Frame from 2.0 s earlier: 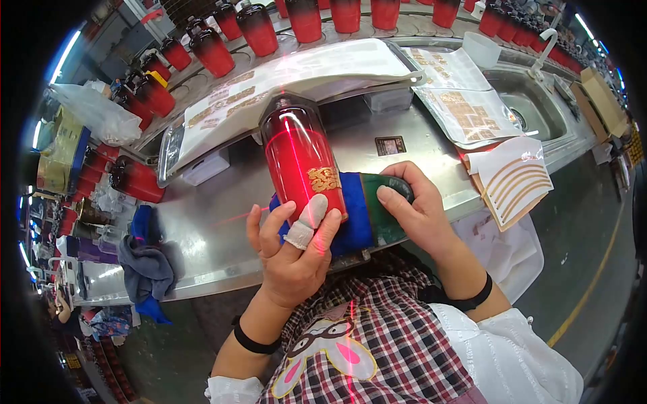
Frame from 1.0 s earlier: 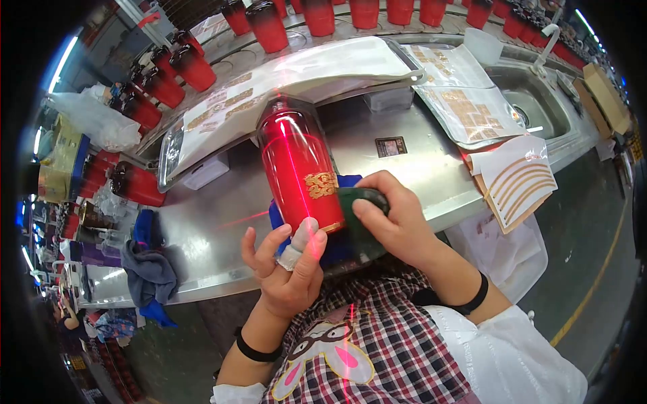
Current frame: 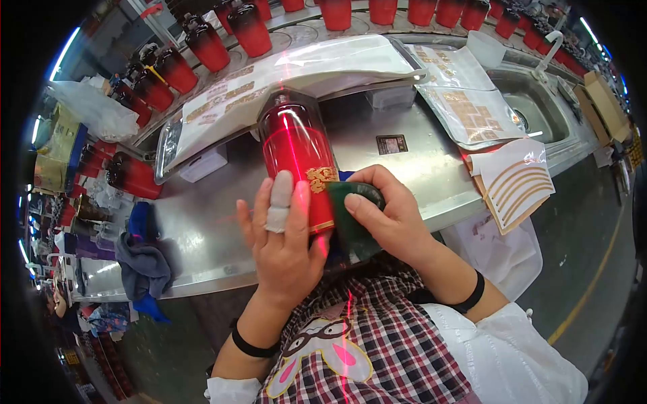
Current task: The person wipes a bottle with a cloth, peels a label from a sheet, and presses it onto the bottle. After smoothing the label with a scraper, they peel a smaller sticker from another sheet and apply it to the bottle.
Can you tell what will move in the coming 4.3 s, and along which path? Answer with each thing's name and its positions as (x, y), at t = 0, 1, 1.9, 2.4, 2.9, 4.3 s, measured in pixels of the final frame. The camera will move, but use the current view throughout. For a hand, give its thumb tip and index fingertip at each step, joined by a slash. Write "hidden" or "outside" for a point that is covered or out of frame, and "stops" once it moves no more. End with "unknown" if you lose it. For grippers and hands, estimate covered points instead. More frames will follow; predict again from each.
dark green scraper: (354, 214) (355, 214) (358, 214) (359, 214) (372, 204) (367, 206)
left hand: (317, 230)/(301, 183) (319, 233)/(270, 186) (322, 232)/(270, 180) (318, 233)/(266, 182) (322, 228)/(281, 172) (328, 227)/(268, 174)
right hand: (347, 201)/(349, 185) (348, 202)/(350, 188) (350, 202)/(350, 190) (352, 201)/(353, 188) (367, 187)/(363, 172) (363, 207)/(364, 192)

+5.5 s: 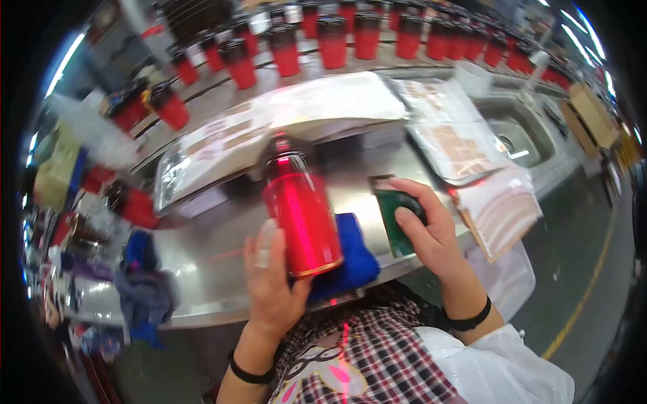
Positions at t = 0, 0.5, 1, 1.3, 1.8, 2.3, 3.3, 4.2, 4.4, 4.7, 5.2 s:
red and black bottle with gold label: (300, 210) (295, 212) (293, 215) (294, 214) (294, 213) (303, 203) (294, 195) stops
dark green scraper: (398, 217) hidden hidden hidden hidden hidden (416, 194) (395, 222) (396, 225) (390, 215) (381, 199)
small square gold sticker: hidden hidden hidden (494, 139) (478, 127) (416, 156) (371, 211) (355, 225) (344, 239) (358, 223) (348, 232)
left hand: (311, 271)/(279, 228) (309, 270)/(271, 231) (310, 274)/(269, 233) (309, 273)/(272, 232) (308, 272)/(272, 233) (329, 253)/(316, 218) (338, 233)/(334, 230) (338, 238)/(330, 206) (332, 238)/(332, 214) (343, 243)/(334, 209) (338, 244)/(332, 211)
right hand: (398, 214)/(391, 189) (497, 161)/(473, 145) (492, 147)/(479, 141) (499, 143)/(495, 138) (489, 125)/(492, 124) (434, 154)/(439, 149) (384, 206)/(388, 198) (371, 242)/(363, 221) (366, 237)/(364, 224) (367, 233)/(366, 225) (359, 233)/(367, 224)

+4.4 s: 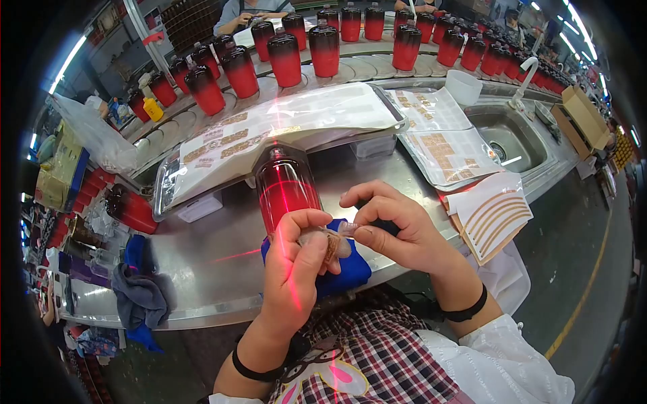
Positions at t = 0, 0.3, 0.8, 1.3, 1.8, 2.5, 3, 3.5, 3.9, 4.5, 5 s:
dark green scraper: (384, 227) (379, 218) (370, 204) (380, 224) (378, 226) (378, 222) (376, 222) (395, 235) (400, 236) (398, 239) (395, 241)
small square gold sticker: (336, 240) (348, 226) (339, 234) (345, 232) (343, 234) (345, 250) (343, 252) (358, 247) (364, 245) (354, 254) (361, 261)
left hand: (324, 240)/(324, 217) (334, 244)/(326, 213) (329, 245)/(324, 215) (329, 244)/(326, 225) (328, 239)/(330, 240) (337, 239)/(338, 243) (324, 234)/(328, 241) (322, 234)/(331, 235) (337, 244)/(337, 229) (349, 258)/(347, 243) (353, 257)/(357, 250)
right hand: (356, 239)/(354, 227) (356, 235)/(356, 228) (349, 236)/(357, 227) (358, 238)/(355, 233) (350, 251)/(334, 212) (361, 253)/(364, 247) (362, 256)/(366, 249) (366, 246)/(370, 240) (373, 246)/(375, 241) (369, 249)/(372, 247) (368, 251)/(368, 249)

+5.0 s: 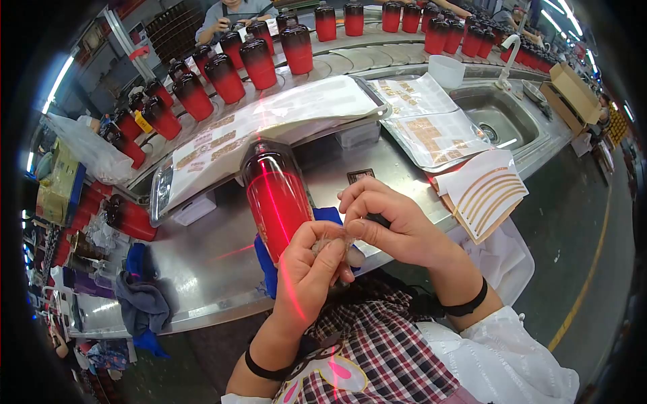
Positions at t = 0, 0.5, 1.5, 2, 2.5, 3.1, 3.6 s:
dark green scraper: (377, 219) (383, 220) (376, 232) (399, 223) (485, 230) hidden hidden
small square gold sticker: (345, 242) (341, 221) (329, 245) (361, 238) (453, 227) (525, 218) hidden
left hand: (336, 238)/(340, 232) (323, 237)/(328, 231) (309, 237)/(323, 229) (340, 244)/(362, 226) (417, 238)/(429, 237) (412, 248)/(418, 247) (405, 274)/(412, 260)
right hand: (350, 231)/(351, 230) (356, 229)/(357, 224) (350, 251)/(352, 244) (372, 230)/(373, 222) (468, 229)/(470, 226) (527, 220)/(527, 224) (498, 145)/(498, 142)

